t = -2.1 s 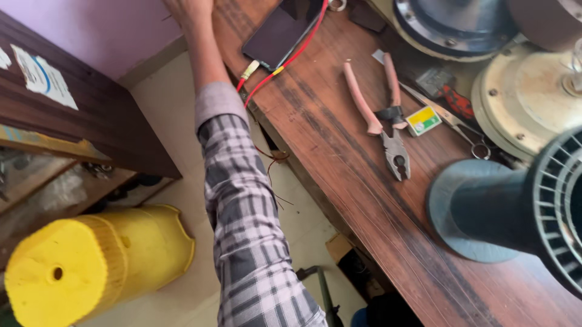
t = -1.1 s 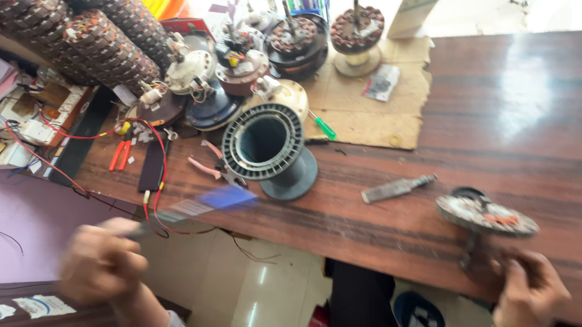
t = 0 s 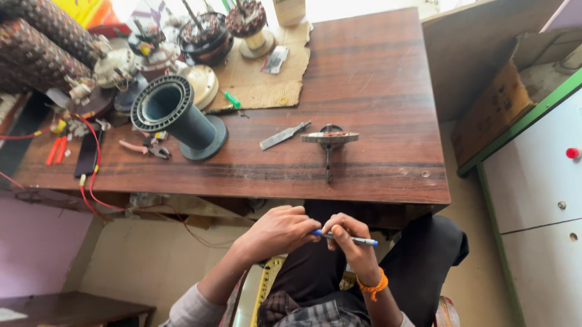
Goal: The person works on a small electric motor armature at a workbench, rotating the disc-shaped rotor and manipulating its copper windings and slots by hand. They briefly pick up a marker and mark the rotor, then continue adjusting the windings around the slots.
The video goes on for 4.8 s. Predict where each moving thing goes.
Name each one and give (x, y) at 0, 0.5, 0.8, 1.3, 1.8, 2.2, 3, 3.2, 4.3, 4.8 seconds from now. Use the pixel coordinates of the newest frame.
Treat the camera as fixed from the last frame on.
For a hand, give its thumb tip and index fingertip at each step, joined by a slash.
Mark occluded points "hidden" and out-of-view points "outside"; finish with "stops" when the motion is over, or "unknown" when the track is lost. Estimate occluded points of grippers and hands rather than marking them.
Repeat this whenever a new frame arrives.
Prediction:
grey marker pen with blue end: (350, 239) (388, 214) (419, 193) (377, 150) (374, 150) (364, 148) (362, 164) (352, 185) (358, 202) (255, 147)
blue marker cap: (316, 233) (255, 183) (278, 167) (314, 141) (315, 143) (315, 142) (300, 160) (304, 175) (325, 201) (276, 177)
left hand: (315, 242)/(317, 226) (256, 189)/(257, 181) (288, 151)/(289, 137) (341, 157)/(335, 138) (340, 157)/(335, 138) (339, 157)/(334, 138) (295, 155)/(302, 145) (303, 166)/(310, 168) (323, 190)/(332, 181) (240, 159)/(246, 152)
right hand: (337, 226)/(327, 235) (512, 258)/(490, 249) (403, 186)/(407, 186) (348, 150)/(352, 146) (345, 153)/(348, 146) (339, 150)/(339, 142) (348, 165)/(355, 153) (333, 180)/(343, 176) (333, 203)/(340, 199) (378, 133)/(375, 126)

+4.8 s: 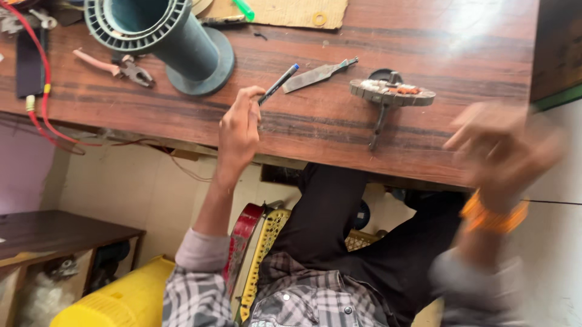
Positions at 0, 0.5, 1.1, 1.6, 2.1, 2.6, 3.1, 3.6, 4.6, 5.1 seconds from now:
blue marker cap: (308, 138) (253, 102) stops
left hand: (255, 102)/(263, 92) (265, 84)/(257, 65) (322, 32)/(322, 21) (317, 1)/(328, 4) (351, 148)/(362, 140) (341, 149)/(346, 136) (313, 139)/(322, 128) (346, 81)/(350, 68) (374, 112)/(382, 85) (377, 116)/(378, 86)
right hand: (468, 97)/(467, 87) (543, 38)/(540, 39) (411, 130)/(409, 125) (410, 126)/(408, 120) (368, 168)/(371, 153) outside outside unknown

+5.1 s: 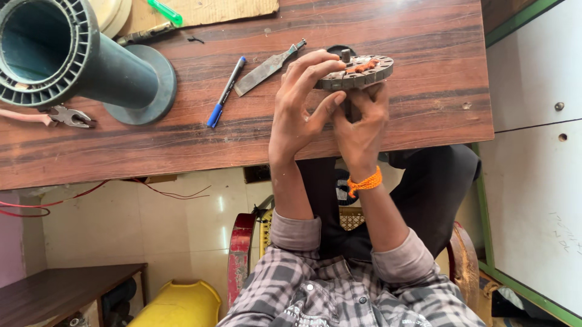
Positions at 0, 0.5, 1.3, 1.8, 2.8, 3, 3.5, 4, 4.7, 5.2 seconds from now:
slotted disc rotor with shaft and copper windings: (353, 73) (355, 73) (354, 75) (355, 59) (357, 74) (357, 71) (351, 69) (347, 73) (349, 68) (353, 68)
thin copper wire strand: hidden (383, 105) (360, 129) (375, 122) (377, 66) (376, 44) (352, 32) (351, 70) (347, 95) (391, 99)
left hand: (347, 97)/(340, 64) (356, 89)/(354, 63) (354, 86)/(350, 64) (359, 66)/(343, 51) (348, 88)/(348, 61) (348, 89)/(349, 62) (352, 82)/(341, 38) (340, 67)/(343, 63) (347, 67)/(355, 55) (346, 84)/(351, 56)
right hand: (336, 97)/(343, 79) (392, 108)/(385, 116) (373, 142)/(361, 151) (389, 130)/(379, 134) (382, 61)/(389, 61) (380, 39)/(384, 41) (354, 21)/(359, 19) (355, 71)/(363, 65) (343, 111)/(343, 111) (396, 98)/(401, 96)

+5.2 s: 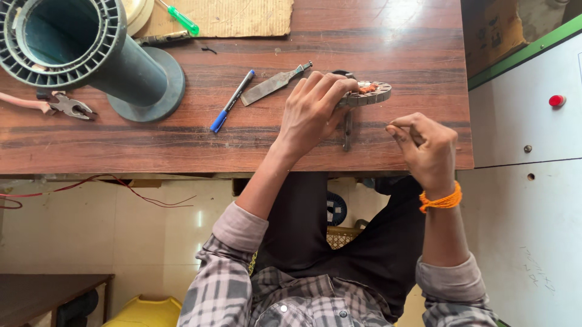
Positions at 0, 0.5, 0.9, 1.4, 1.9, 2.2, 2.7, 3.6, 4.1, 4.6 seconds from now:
thin copper wire strand: (386, 125) (370, 94) (366, 92) (368, 92) (371, 94) (368, 88) (354, 62) (348, 105) (363, 125) (366, 91)
left hand: (346, 108)/(354, 83) (344, 110)/(357, 83) (347, 110)/(356, 84) (347, 108)/(356, 84) (350, 106)/(354, 83) (349, 107)/(351, 85) (355, 111)/(351, 86) (346, 90)/(349, 88) (357, 112)/(366, 86) (346, 108)/(355, 86)
right hand: (391, 125)/(395, 124) (373, 93)/(377, 91) (371, 94)/(375, 90) (371, 94)/(375, 91) (375, 93)/(378, 90) (374, 89)/(380, 87) (360, 55)/(363, 54) (347, 107)/(355, 102) (368, 128)/(365, 125) (371, 92)/(373, 88)

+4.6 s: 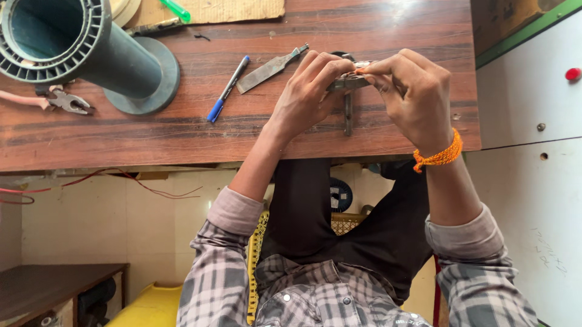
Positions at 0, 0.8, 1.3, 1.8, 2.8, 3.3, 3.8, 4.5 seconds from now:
slotted disc rotor with shaft and copper windings: (352, 77) (351, 92) (358, 92) (352, 89) stops
thin copper wire strand: (363, 73) (363, 74) (357, 51) (352, 102) (371, 116) (378, 93) (363, 54) (351, 104)
left hand: (344, 91)/(352, 67) (342, 113)/(343, 89) (363, 75)/(353, 51) (344, 89)/(351, 83) (356, 113)/(353, 84) (352, 104)/(355, 84) (361, 105)/(350, 76) (350, 86)/(353, 82)
right hand: (369, 73)/(370, 69) (369, 72)/(371, 70) (360, 48)/(366, 46) (354, 107)/(360, 103) (380, 120)/(379, 114) (385, 94)/(386, 90) (368, 43)/(371, 42) (353, 107)/(358, 100)

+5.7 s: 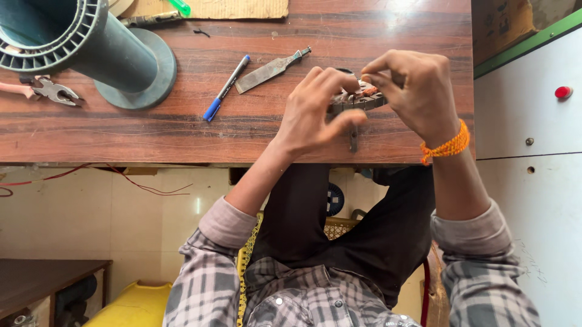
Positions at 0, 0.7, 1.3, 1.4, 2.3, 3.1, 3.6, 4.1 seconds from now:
thin copper wire strand: (361, 77) (353, 118) (389, 112) (382, 104) (361, 90) (374, 89) (354, 66) (358, 86)
left hand: (367, 110)/(355, 84) (357, 91)/(360, 87) (352, 110)/(365, 83) (350, 109)/(365, 84) (339, 110)/(360, 91) (346, 111)/(362, 91) (357, 119)/(354, 78) (359, 88)/(358, 86)
right hand: (367, 72)/(371, 67) (355, 125)/(360, 121) (396, 114)/(399, 109) (388, 108)/(390, 103) (368, 87)/(372, 84) (379, 86)/(384, 83) (356, 62)/(365, 59) (362, 83)/(374, 77)

